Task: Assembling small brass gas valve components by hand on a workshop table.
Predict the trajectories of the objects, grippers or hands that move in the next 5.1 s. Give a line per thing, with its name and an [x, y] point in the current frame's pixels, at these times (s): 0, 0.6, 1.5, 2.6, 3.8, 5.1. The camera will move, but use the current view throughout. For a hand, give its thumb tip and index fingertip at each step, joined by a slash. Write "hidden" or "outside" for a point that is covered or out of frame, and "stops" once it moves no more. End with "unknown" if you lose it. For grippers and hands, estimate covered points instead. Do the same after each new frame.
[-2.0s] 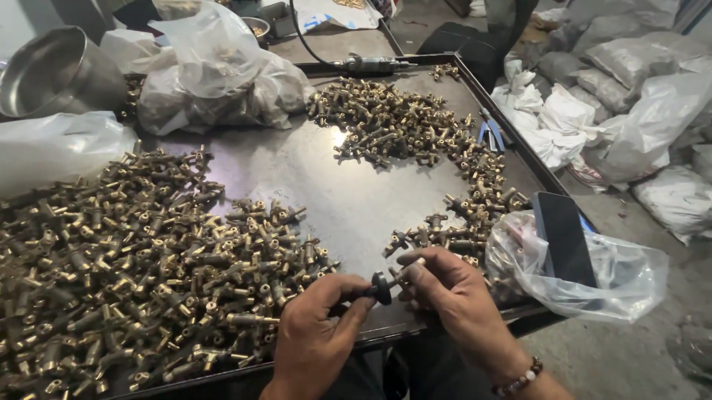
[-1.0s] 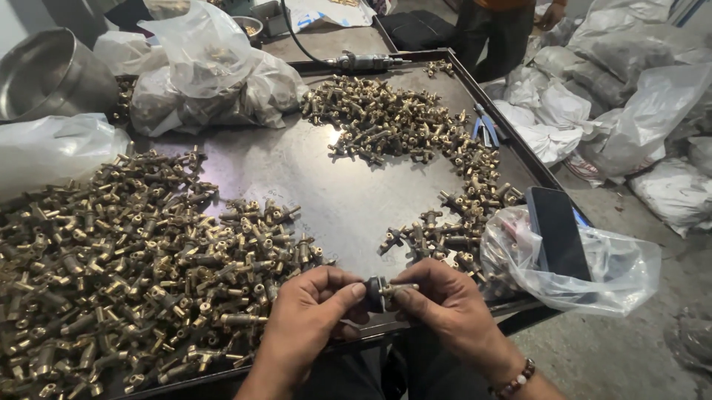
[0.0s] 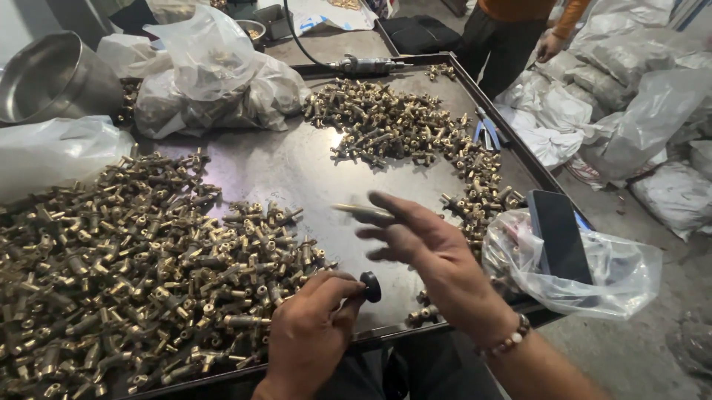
black round-headed hand tool: [369, 287] [367, 287] [369, 280] [370, 292] [367, 286] [384, 316]
brass valve body: hidden [391, 245] [396, 273] [391, 286] hidden hidden
brass valve body: hidden hidden hidden hidden [424, 237] [406, 308]
left hand: [357, 298]/[356, 286] [358, 298]/[355, 287] [356, 291]/[355, 278] [352, 294]/[358, 283] [357, 299]/[351, 284] [369, 318]/[373, 313]
right hand: [398, 227]/[377, 204] [405, 252]/[389, 231] [399, 274]/[396, 266] [400, 300]/[395, 289] [434, 243]/[420, 230] [422, 316]/[416, 300]

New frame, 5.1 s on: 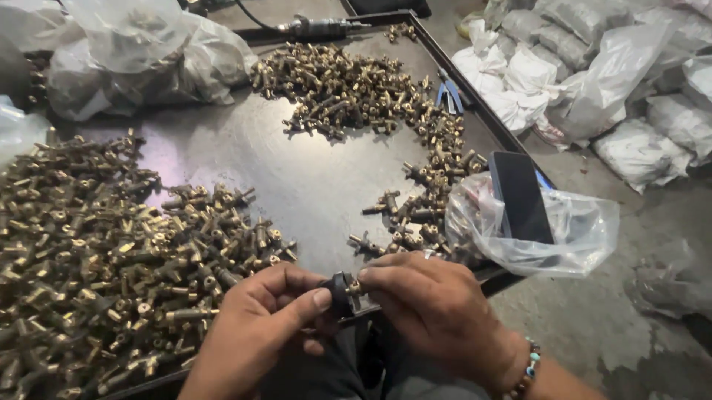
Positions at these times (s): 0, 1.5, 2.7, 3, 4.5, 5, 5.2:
black round-headed hand tool: [339, 296] [307, 342] [371, 330] [371, 360] [338, 262] [321, 222] [311, 236]
brass valve body: hidden hidden [393, 326] [392, 355] [364, 254] [343, 218] [343, 227]
left hand: [322, 300]/[328, 293] [293, 359]/[286, 339] [350, 351]/[351, 328] [353, 358]/[353, 345] [313, 278]/[317, 257] [296, 240]/[293, 219] [289, 247]/[293, 239]
right hand: [376, 294]/[367, 277] [350, 248]/[349, 212] [403, 326]/[390, 327] [397, 358]/[389, 347] [370, 252]/[360, 262] [348, 223]/[338, 227] [336, 241]/[332, 226]

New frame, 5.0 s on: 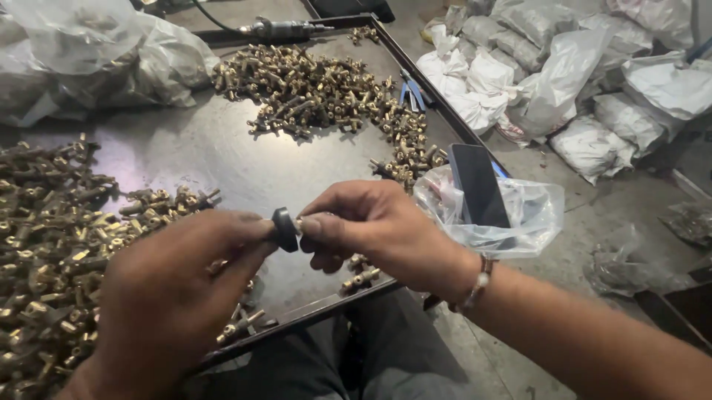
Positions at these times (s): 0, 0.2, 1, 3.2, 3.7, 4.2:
black round-headed hand tool: [285, 230] [277, 245] [209, 262] hidden hidden [282, 312]
brass valve body: hidden hidden [347, 202] hidden hidden [341, 277]
left hand: [260, 250]/[256, 229] [255, 258]/[258, 250] [208, 291]/[197, 265] unknown
right hand: [311, 229]/[303, 235] [299, 248]/[295, 233] [348, 208]/[340, 223] unknown

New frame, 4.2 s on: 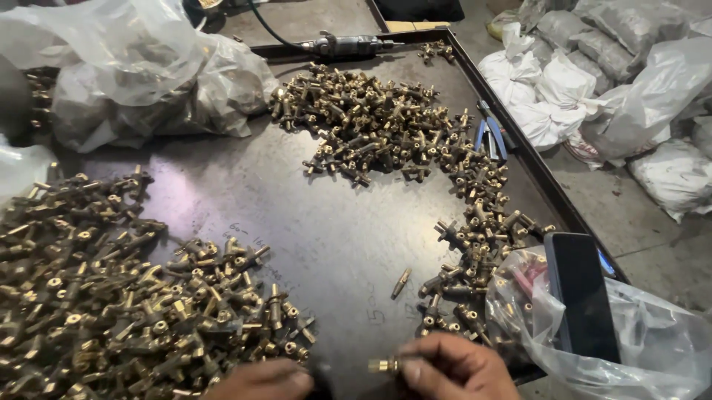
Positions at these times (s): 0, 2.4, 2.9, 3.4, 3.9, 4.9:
black round-headed hand tool: [318, 380] [352, 375] outside outside outside outside
brass valve body: hidden [418, 361] [418, 384] [409, 388] [414, 392] outside
left hand: [304, 378]/[311, 381] [332, 369]/[334, 370] outside outside/[349, 397] outside/[362, 399] outside
right hand: [412, 377]/[397, 358] [411, 386]/[415, 367] [429, 392]/[421, 371] [413, 399]/[410, 373] outside/[416, 381] outside/[433, 395]

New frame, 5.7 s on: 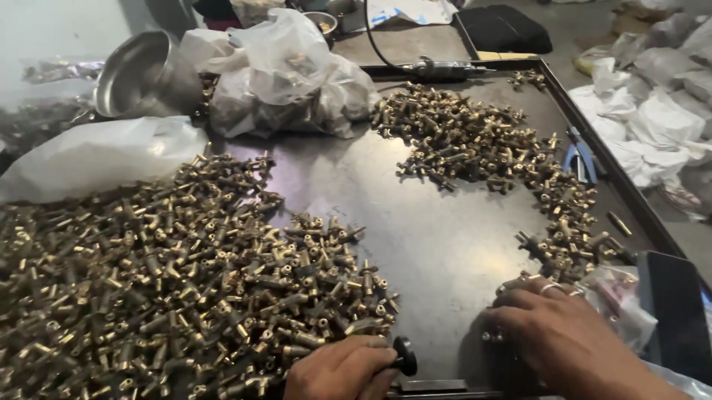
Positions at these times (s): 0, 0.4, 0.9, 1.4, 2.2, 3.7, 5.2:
black round-headed hand tool: [404, 356] [365, 339] [385, 323] [440, 353] [458, 354] [425, 347] [441, 336]
brass valve body: hidden hidden [484, 340] [484, 332] [492, 352] hidden hidden
left hand: [393, 370]/[386, 356] [355, 355]/[347, 344] [377, 337]/[371, 325] [423, 363]/[415, 349] [441, 366]/[438, 350] [407, 356]/[408, 341] [423, 338]/[425, 324]
right hand: [511, 336]/[480, 311] [495, 328]/[494, 311] [494, 318]/[485, 316] [488, 343]/[487, 317] [507, 355]/[497, 344] [458, 317]/[445, 256] [473, 336]/[469, 329]

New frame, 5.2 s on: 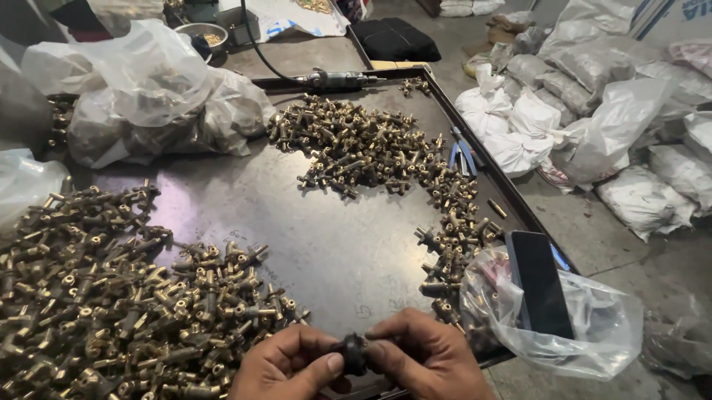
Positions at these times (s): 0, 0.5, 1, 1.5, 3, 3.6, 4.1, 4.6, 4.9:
black round-headed hand tool: [353, 354] [364, 357] [375, 371] [326, 364] [395, 398] outside [355, 386] [356, 390] [344, 366]
brass valve body: [374, 349] [390, 357] [402, 362] hidden hidden hidden hidden hidden hidden
brass valve body: hidden hidden hidden hidden [426, 387] [432, 385] [254, 330] hidden hidden
brass valve body: hidden hidden hidden hidden hidden hidden hidden [421, 255] [377, 321]
left hand: [334, 362]/[337, 345] [337, 368]/[342, 357] [359, 387]/[352, 370] [320, 376]/[315, 364] outside/[375, 388] outside [342, 397]/[338, 383] outside/[338, 387] [331, 387]/[325, 370]
right hand: [379, 350]/[376, 343] [395, 349]/[391, 360] [409, 368]/[401, 361] [385, 330]/[369, 280] [436, 396]/[437, 382] [449, 387]/[441, 373] [374, 346]/[359, 270] [422, 291]/[419, 279] [388, 317]/[380, 305]

